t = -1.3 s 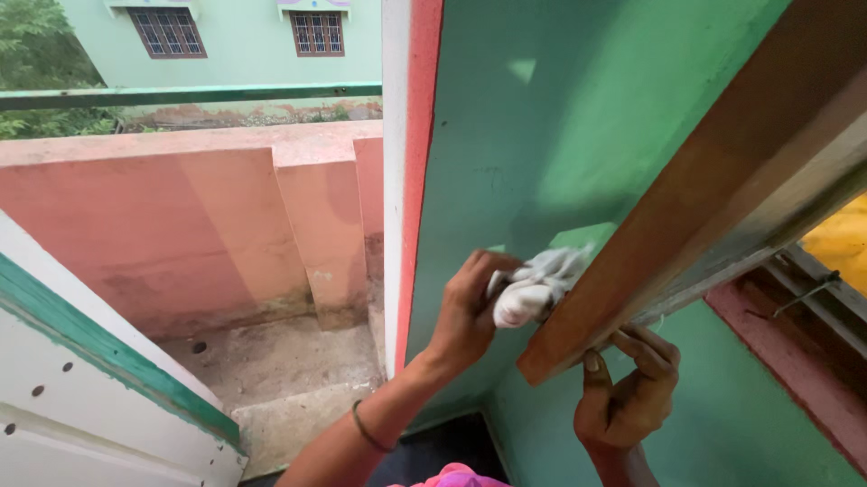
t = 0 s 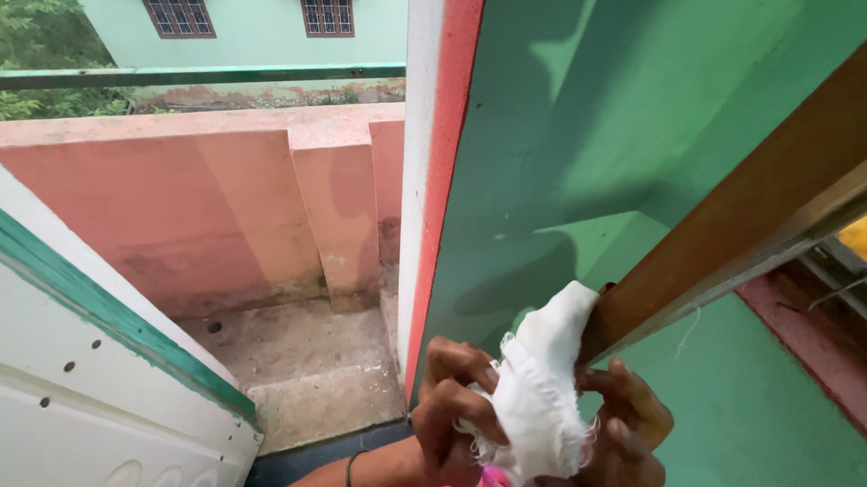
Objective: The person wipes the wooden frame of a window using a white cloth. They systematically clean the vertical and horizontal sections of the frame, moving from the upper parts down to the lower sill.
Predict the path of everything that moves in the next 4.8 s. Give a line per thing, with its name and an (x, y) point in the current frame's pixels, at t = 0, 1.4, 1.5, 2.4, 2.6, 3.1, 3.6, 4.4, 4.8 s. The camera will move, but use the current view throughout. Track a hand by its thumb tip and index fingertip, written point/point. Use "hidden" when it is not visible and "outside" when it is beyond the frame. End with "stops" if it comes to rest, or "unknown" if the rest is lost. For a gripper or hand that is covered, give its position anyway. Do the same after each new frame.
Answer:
white cloth: (539, 390) (649, 245) (742, 122) outside hidden hidden outside outside outside
wooden window shutter with frosted glass: (752, 223) (861, 47) outside outside outside outside outside outside outside
left hand: (503, 428)/(510, 437) (539, 238)/(560, 220) (546, 239)/(564, 211) (685, 101)/outside (743, 37)/outside (739, 20)/outside (689, 34)/outside (695, 36)/outside (649, 42)/outside
right hand: (547, 456)/(605, 407) (626, 247)/(650, 241) (699, 182)/(744, 161) outside unknown

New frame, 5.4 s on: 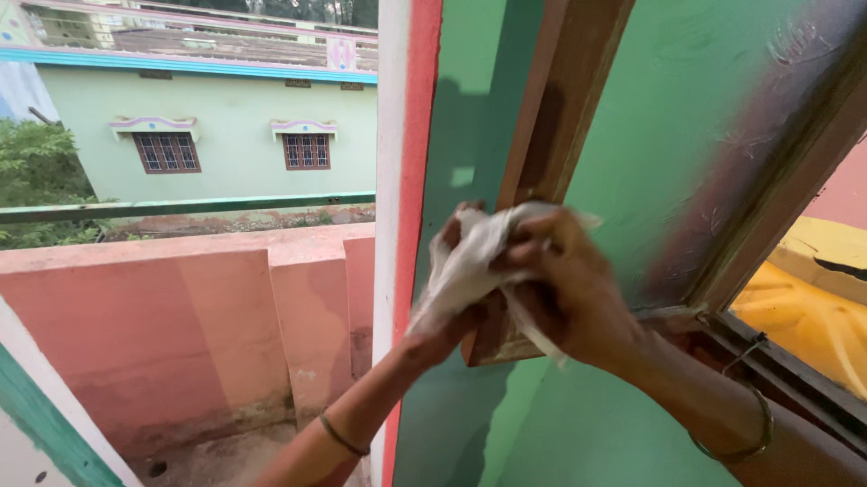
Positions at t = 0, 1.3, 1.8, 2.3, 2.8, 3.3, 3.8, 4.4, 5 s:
white cloth: (474, 264) (488, 370) (617, 178) (490, 318) (516, 240) (526, 161) (502, 289) (486, 357) (480, 327)
wooden window shutter with frosted glass: (657, 162) (657, 162) (657, 162) (633, 199) (630, 212) (636, 221) (624, 222) (609, 232) (615, 238)
left hand: (498, 299)/(476, 225) (457, 368)/(449, 329) (483, 309)/(476, 246) (431, 277)/(491, 259) (465, 300)/(502, 283) (453, 320)/(509, 298) (435, 312)/(498, 284) (441, 302)/(493, 267) (426, 304)/(497, 275)
right hand: (506, 270)/(510, 241) (510, 349)/(528, 311) (536, 247)/(543, 209) (505, 343)/(503, 328) (515, 282)/(517, 256) (505, 228)/(513, 211) (494, 340)/(491, 323) (491, 375)/(498, 337) (484, 369)/(496, 327)

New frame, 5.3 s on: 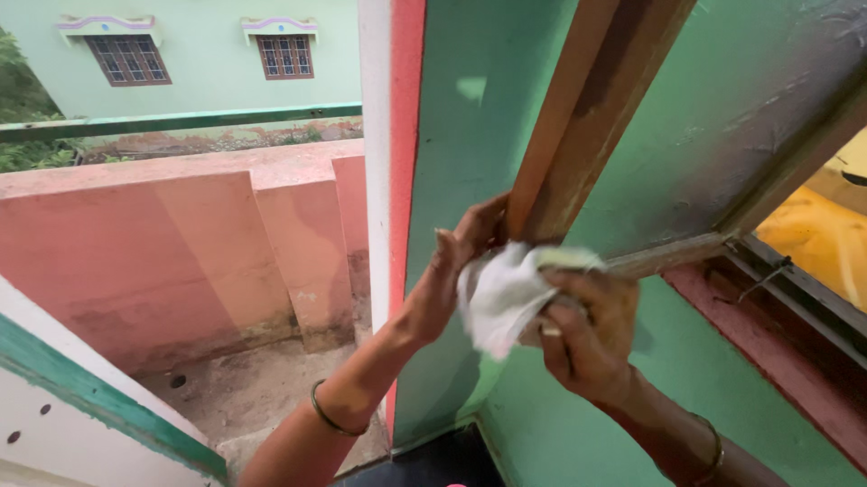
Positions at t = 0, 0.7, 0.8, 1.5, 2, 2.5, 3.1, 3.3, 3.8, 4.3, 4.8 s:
white cloth: (512, 292) (567, 279) (595, 276) (503, 251) (556, 21) (455, 326) (552, 201) (499, 275) (490, 255) (480, 347) (720, 260)
wooden window shutter with frosted glass: (671, 135) (671, 142) (670, 141) (691, 114) (702, 108) (708, 108) (707, 114) (696, 125) (669, 126) (654, 109) (654, 109)
left hand: (435, 236)/(509, 197) (518, 260)/(499, 231) (517, 263)/(496, 232) (523, 275)/(500, 233) (522, 280)/(501, 229) (526, 350)/(462, 262) (587, 242)/(571, 152) (529, 311)/(526, 253) (523, 283)/(492, 204) (477, 393)/(502, 334) (475, 300)/(488, 221)
right hand: (546, 314)/(547, 309) (562, 312)/(570, 285) (588, 303)/(591, 272) (529, 273)/(537, 252) (513, 128)/(498, 88) (500, 305)/(492, 283) (537, 306)/(579, 266) (517, 320)/(542, 285) (512, 318)/(538, 287) (486, 361)/(515, 318) (528, 300)/(547, 271)

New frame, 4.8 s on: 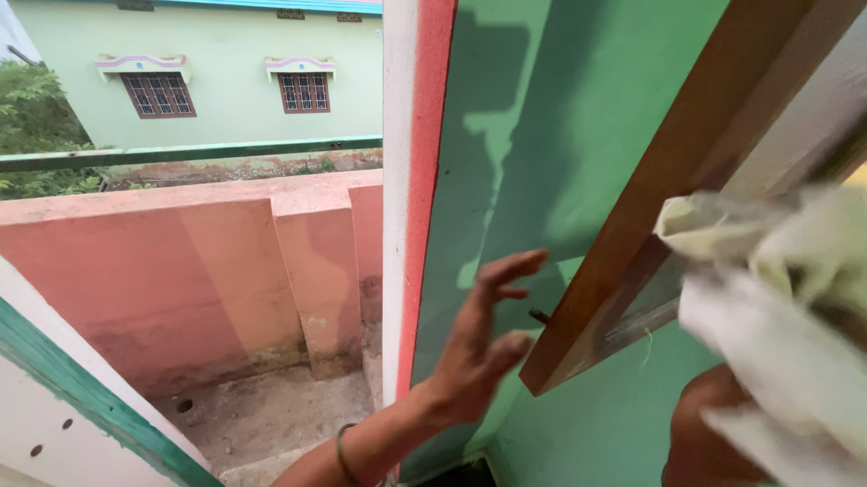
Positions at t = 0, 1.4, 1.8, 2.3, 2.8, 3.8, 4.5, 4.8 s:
white cloth: (779, 304) (531, 376) (592, 205) (644, 264) (529, 343) (488, 271) (520, 320) (510, 349)
wooden window shutter with frosted glass: (711, 169) (686, 188) (715, 169) (729, 134) (696, 183) (690, 185) (680, 198) (671, 205)
left hand: (523, 343)/(528, 258) (491, 291)/(508, 262) (502, 287)/(519, 262) (510, 305)/(526, 294) (508, 282)/(517, 277) (491, 284)/(463, 238) (531, 367)/(533, 338) (511, 382)/(514, 356)
right hand: (570, 339)/(593, 311) (552, 378)/(551, 355) (585, 235)/(603, 198) (609, 294)/(631, 251) (547, 365)/(527, 347) (568, 353)/(598, 312) (545, 352)/(575, 327) (536, 350)/(569, 329)

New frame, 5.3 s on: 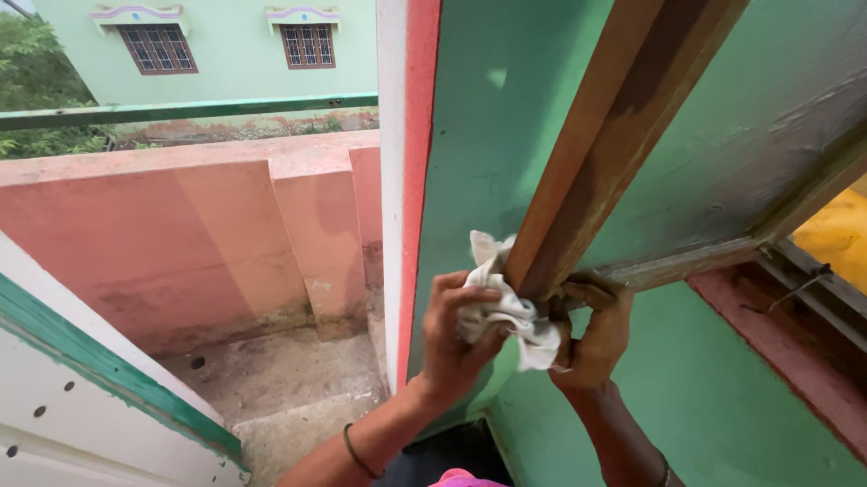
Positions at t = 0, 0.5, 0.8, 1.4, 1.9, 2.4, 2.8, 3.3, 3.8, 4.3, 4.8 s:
white cloth: (505, 304) (554, 319) (603, 204) (556, 292) (615, 275) (593, 210) (583, 278) (557, 321) (493, 181) (533, 244) (531, 220)
wooden window shutter with frosted glass: (698, 149) (694, 134) (725, 106) (695, 132) (700, 137) (721, 95) (713, 134) (738, 117) (738, 122) (732, 127) (724, 141)
left hand: (507, 323)/(489, 290) (464, 346)/(482, 295) (516, 288)/(516, 229) (516, 283)/(509, 237) (518, 290)/(506, 233) (512, 316)/(514, 231) (504, 317)/(521, 233) (549, 371)/(508, 264) (513, 231)/(480, 182) (541, 270)/(534, 226) (533, 249)/(532, 214)
right hand: (549, 296)/(573, 282) (556, 336)/(598, 300) (550, 227)/(599, 186) (519, 325)/(544, 297) (580, 305)/(595, 277) (549, 250)/(589, 220) (528, 308)/(552, 293) (547, 348)/(579, 321) (628, 296)/(643, 278) (595, 292)/(598, 280) (595, 299)/(594, 284)

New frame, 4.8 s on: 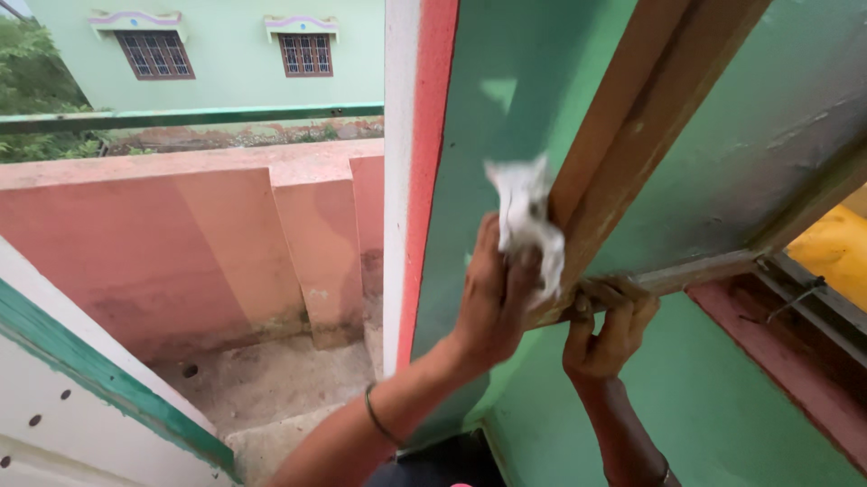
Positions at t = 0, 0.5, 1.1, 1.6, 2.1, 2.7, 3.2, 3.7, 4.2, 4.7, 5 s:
white cloth: (528, 221) (505, 253) (665, 231) (540, 326) (670, 266) (603, 110) (680, 264) (655, 281) (574, 77) (508, 276) (479, 283)
wooden window shutter with frosted glass: (711, 149) (703, 157) (696, 119) (679, 149) (707, 175) (734, 123) (701, 156) (773, 163) (772, 141) (699, 134) (699, 134)
left hand: (530, 248)/(529, 215) (513, 278)/(497, 246) (500, 266)/(507, 214) (502, 258)/(529, 233) (540, 270)/(523, 250) (503, 275)/(515, 225) (543, 276)/(523, 229) (528, 274)/(519, 244) (500, 259)/(500, 230) (494, 279)/(479, 239) (469, 317)/(438, 292)
right hand: (588, 300)/(587, 286) (581, 289)/(583, 275) (648, 276)/(682, 236) (539, 329)/(547, 302) (674, 305)/(695, 266) (583, 212)/(655, 153) (698, 296)/(713, 271) (643, 322)/(656, 286) (603, 155)/(643, 104) (541, 295)/(561, 280) (523, 348)/(521, 304)

